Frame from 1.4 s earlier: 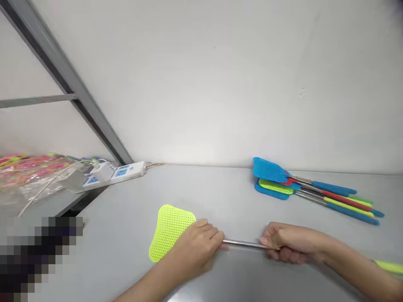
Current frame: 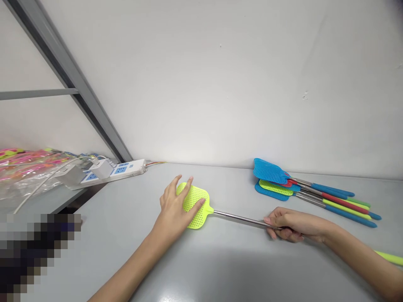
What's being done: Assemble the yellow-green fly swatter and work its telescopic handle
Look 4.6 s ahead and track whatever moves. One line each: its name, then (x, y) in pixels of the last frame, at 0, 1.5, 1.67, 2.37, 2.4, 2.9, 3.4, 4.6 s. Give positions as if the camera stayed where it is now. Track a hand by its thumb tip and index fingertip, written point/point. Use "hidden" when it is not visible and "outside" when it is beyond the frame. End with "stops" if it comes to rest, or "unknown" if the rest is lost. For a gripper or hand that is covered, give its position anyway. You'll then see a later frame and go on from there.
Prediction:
yellow-green fly swatter with metal shaft: (252, 221) (251, 235) (250, 235) (249, 232) (249, 232) (250, 227) (250, 223) (253, 223)
left hand: (201, 199)/(194, 179) (216, 218)/(200, 197) (215, 218)/(201, 197) (210, 209)/(195, 195) (210, 209)/(195, 195) (207, 206)/(197, 193) (209, 209)/(209, 193) (211, 236)/(211, 198)
right hand: (266, 220)/(275, 239) (259, 234)/(270, 252) (260, 234)/(268, 252) (260, 245)/(259, 240) (260, 245)/(258, 238) (259, 238)/(269, 245) (260, 233)/(270, 241) (264, 230)/(269, 239)

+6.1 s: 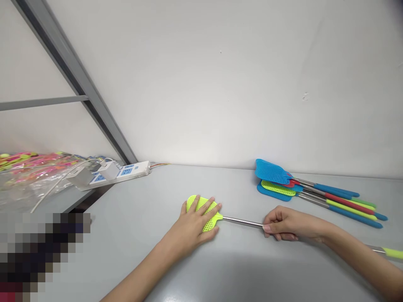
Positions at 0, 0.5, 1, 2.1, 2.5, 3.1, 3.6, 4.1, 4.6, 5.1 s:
yellow-green fly swatter with metal shaft: (256, 223) (256, 223) (256, 223) (258, 225) (259, 232) (263, 244) (260, 240) (257, 245) (257, 254) (250, 246)
left hand: (219, 229)/(223, 206) (221, 229)/(222, 205) (210, 223)/(219, 206) (225, 246)/(224, 212) (213, 254)/(227, 222) (217, 277)/(236, 240) (231, 251)/(231, 238) (230, 250)/(221, 256) (232, 256)/(223, 266) (233, 247)/(224, 256)
right hand: (266, 229)/(270, 240) (267, 229)/(270, 239) (266, 228)/(270, 240) (269, 232)/(271, 241) (269, 234)/(275, 247) (267, 242)/(284, 256) (265, 237)/(279, 259) (263, 248)/(271, 257) (260, 253)/(276, 270) (254, 245)/(262, 266)

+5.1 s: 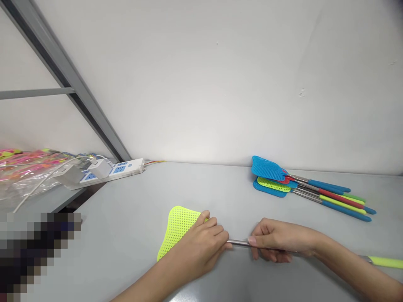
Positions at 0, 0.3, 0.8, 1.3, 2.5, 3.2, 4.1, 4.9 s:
yellow-green fly swatter with metal shaft: (246, 243) (250, 229) (250, 228) (249, 231) (252, 245) (249, 237) (246, 220) (249, 222)
left hand: (228, 244)/(219, 253) (219, 227)/(209, 239) (215, 226)/(207, 237) (214, 230)/(207, 240) (215, 238)/(210, 251) (218, 235)/(210, 246) (210, 218)/(200, 229) (213, 222)/(202, 231)
right hand: (250, 242)/(257, 262) (260, 230)/(263, 244) (262, 228)/(270, 243) (261, 231)/(271, 246) (265, 249)/(281, 255) (260, 235)/(270, 255) (266, 223)/(272, 229) (264, 222)/(278, 237)

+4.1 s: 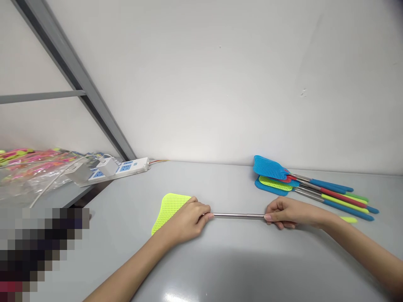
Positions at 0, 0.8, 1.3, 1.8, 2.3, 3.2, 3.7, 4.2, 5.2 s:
yellow-green fly swatter with metal shaft: (247, 216) (251, 218) (253, 225) (254, 224) (251, 212) (249, 217) (248, 220) (250, 226) (252, 235)
left hand: (212, 214)/(203, 225) (215, 218)/(205, 226) (216, 221)/(207, 230) (220, 222)/(210, 232) (216, 213)/(207, 224) (217, 216)/(207, 226) (216, 219)/(207, 229) (218, 225)/(207, 235) (222, 231)/(211, 240)
right hand: (267, 219)/(273, 226) (265, 218)/(279, 233) (269, 229)/(285, 236) (268, 223)/(279, 239) (280, 198)/(290, 216) (270, 220)/(274, 229) (266, 222)/(275, 230) (265, 227)/(275, 242) (265, 238)/(277, 250)

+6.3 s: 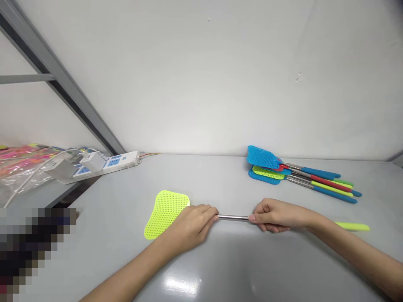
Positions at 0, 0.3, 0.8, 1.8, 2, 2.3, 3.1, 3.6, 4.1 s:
yellow-green fly swatter with metal shaft: (242, 217) (241, 221) (240, 224) (240, 221) (240, 224) (242, 230) (241, 226) (240, 206) (242, 209)
left hand: (217, 218)/(216, 223) (221, 222)/(212, 229) (221, 223)/(212, 231) (221, 221)/(211, 229) (221, 225)/(212, 231) (225, 231)/(215, 238) (227, 227)/(217, 233) (211, 207)/(199, 217) (210, 211)/(201, 221)
right hand: (252, 221)/(267, 233) (250, 223)/(272, 238) (246, 225)/(271, 241) (245, 222)/(256, 233) (245, 222)/(252, 235) (247, 230)/(258, 245) (248, 228)/(251, 241) (258, 209)/(268, 218) (257, 207)/(271, 218)

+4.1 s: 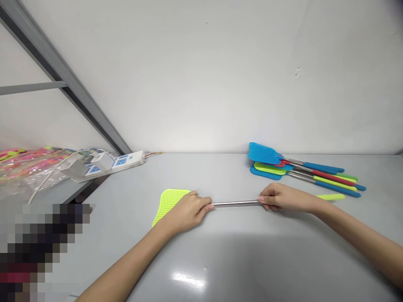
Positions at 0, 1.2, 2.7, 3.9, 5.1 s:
yellow-green fly swatter with metal shaft: (244, 202) (245, 206) (247, 210) (242, 206) (246, 205)
left hand: (213, 204)/(205, 214) (219, 207)/(209, 216) (217, 212)/(206, 218) (217, 207)/(207, 215) (212, 212)/(202, 221)
right hand: (258, 200)/(272, 211) (258, 204)/(262, 215) (264, 210)/(279, 217) (260, 209)/(266, 219) (263, 200)/(272, 212)

